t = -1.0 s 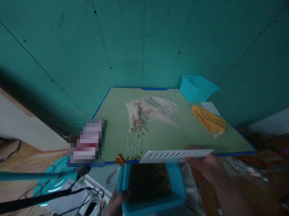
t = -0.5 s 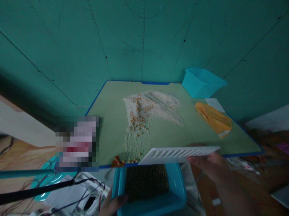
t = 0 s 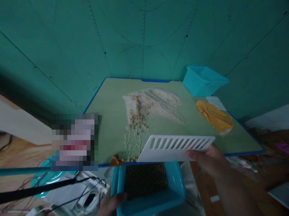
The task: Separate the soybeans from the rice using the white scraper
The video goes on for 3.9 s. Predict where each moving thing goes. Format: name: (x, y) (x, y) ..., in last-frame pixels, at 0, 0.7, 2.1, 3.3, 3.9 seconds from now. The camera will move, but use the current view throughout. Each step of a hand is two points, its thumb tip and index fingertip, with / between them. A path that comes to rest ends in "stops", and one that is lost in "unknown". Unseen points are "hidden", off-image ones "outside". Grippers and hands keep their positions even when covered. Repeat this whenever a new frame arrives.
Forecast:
white slotted scraper: (175, 148) (178, 149) (171, 151) (160, 143) (158, 142)
teal tub of dark green beans: (148, 186) (148, 187) (147, 188) (142, 187) (141, 187)
left hand: (123, 189)/(123, 170) (124, 188)/(124, 169) (126, 190)/(123, 169) (116, 191)/(117, 170) (116, 191)/(117, 170)
right hand: (185, 151)/(182, 145) (187, 152)/(183, 148) (181, 154)/(179, 152) (169, 145)/(170, 143) (167, 146)/(169, 143)

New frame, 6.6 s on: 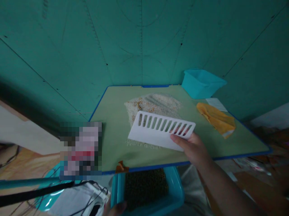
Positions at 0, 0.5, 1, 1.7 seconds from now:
white slotted scraper: (161, 130) (176, 123) (170, 127) (166, 132)
right hand: (171, 134)/(169, 132) (185, 127)/(182, 124) (181, 130)/(178, 127) (178, 134)/(175, 131)

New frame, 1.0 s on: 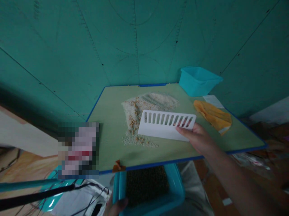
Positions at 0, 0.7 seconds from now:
white slotted scraper: (166, 125) (162, 131)

